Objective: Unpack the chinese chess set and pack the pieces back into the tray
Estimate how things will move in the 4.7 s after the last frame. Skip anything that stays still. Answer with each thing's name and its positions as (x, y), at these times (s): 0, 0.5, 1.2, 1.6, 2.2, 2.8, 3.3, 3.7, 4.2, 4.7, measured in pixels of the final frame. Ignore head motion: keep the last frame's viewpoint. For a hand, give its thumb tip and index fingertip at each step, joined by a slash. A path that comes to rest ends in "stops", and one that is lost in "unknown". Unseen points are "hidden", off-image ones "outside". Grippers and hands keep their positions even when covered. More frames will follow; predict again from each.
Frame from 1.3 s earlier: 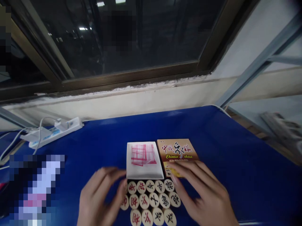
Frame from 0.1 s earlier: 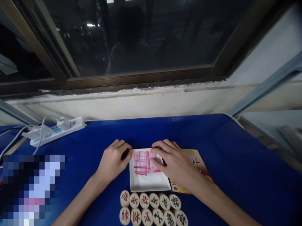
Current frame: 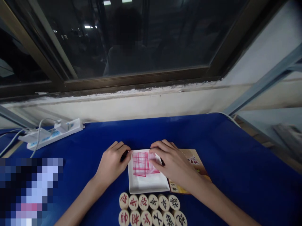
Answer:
folded red-lined chess board sheet: (144, 163) (144, 164) (145, 164) (151, 162) (139, 154) (143, 154) (144, 154) (142, 157) (141, 159) (143, 162)
left hand: (130, 150)/(131, 153) (131, 150)/(134, 153) (130, 149)/(133, 150) (139, 155)/(139, 156) (129, 153)/(125, 163) (127, 151)/(133, 157) (131, 154)/(130, 145) (132, 156)/(130, 164) (133, 158)/(128, 169) (133, 159)/(129, 171)
right hand: (153, 157)/(151, 157) (152, 157)/(149, 157) (154, 154)/(152, 159) (155, 152)/(150, 144) (149, 157)/(150, 161) (160, 151)/(154, 158) (155, 157)/(153, 141) (153, 159)/(150, 153) (153, 161)/(150, 160) (153, 159)/(160, 167)

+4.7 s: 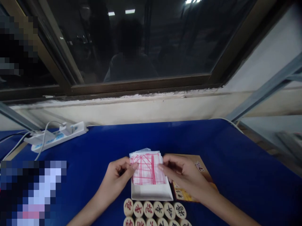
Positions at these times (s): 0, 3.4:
left hand: (138, 164)/(134, 176) (97, 192)/(99, 185)
right hand: (158, 164)/(165, 173) (210, 200)/(202, 176)

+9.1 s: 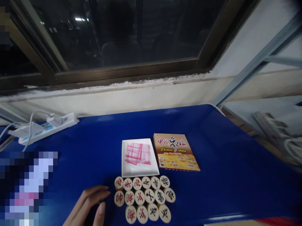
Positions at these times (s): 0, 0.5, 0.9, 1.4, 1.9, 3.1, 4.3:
folded red-lined chess board sheet: (138, 153) (138, 153) (138, 153) (139, 154) (140, 160) (140, 149) (142, 149)

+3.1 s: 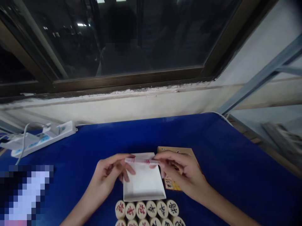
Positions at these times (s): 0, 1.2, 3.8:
folded red-lined chess board sheet: (142, 161) (145, 163) (141, 170)
round red general chess piece: (121, 223) (121, 223) (125, 190)
round black cannon chess piece: (179, 223) (179, 223) (175, 203)
left hand: (125, 161)/(133, 169) (129, 167)/(139, 163) (119, 201)/(123, 198)
right hand: (158, 162)/(152, 161) (161, 164)/(153, 168) (184, 215)/(176, 204)

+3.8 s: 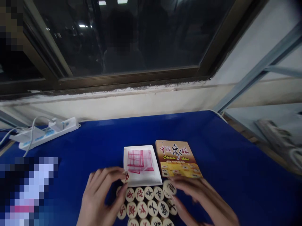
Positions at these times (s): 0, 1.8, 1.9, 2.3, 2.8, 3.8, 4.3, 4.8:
round black cannon chess piece: (170, 188) (155, 177) stops
round red cannon chess piece: hidden hidden (120, 184) (137, 174) (137, 178) stops
round black general chess piece: hidden (170, 190) (166, 185) (147, 172) (146, 178) stops
round red elephant chess piece: (134, 223) (134, 223) (134, 223) (134, 223) (134, 223) (134, 223) (134, 223) (131, 196)
round black soldier chess piece: (168, 223) (168, 223) (168, 223) (168, 223) (168, 223) (168, 223) (168, 223) (161, 190)
right hand: (177, 195)/(171, 185) (179, 195)/(174, 192) (174, 191)/(170, 189) (153, 173)/(149, 174) (159, 176)/(146, 166) unknown

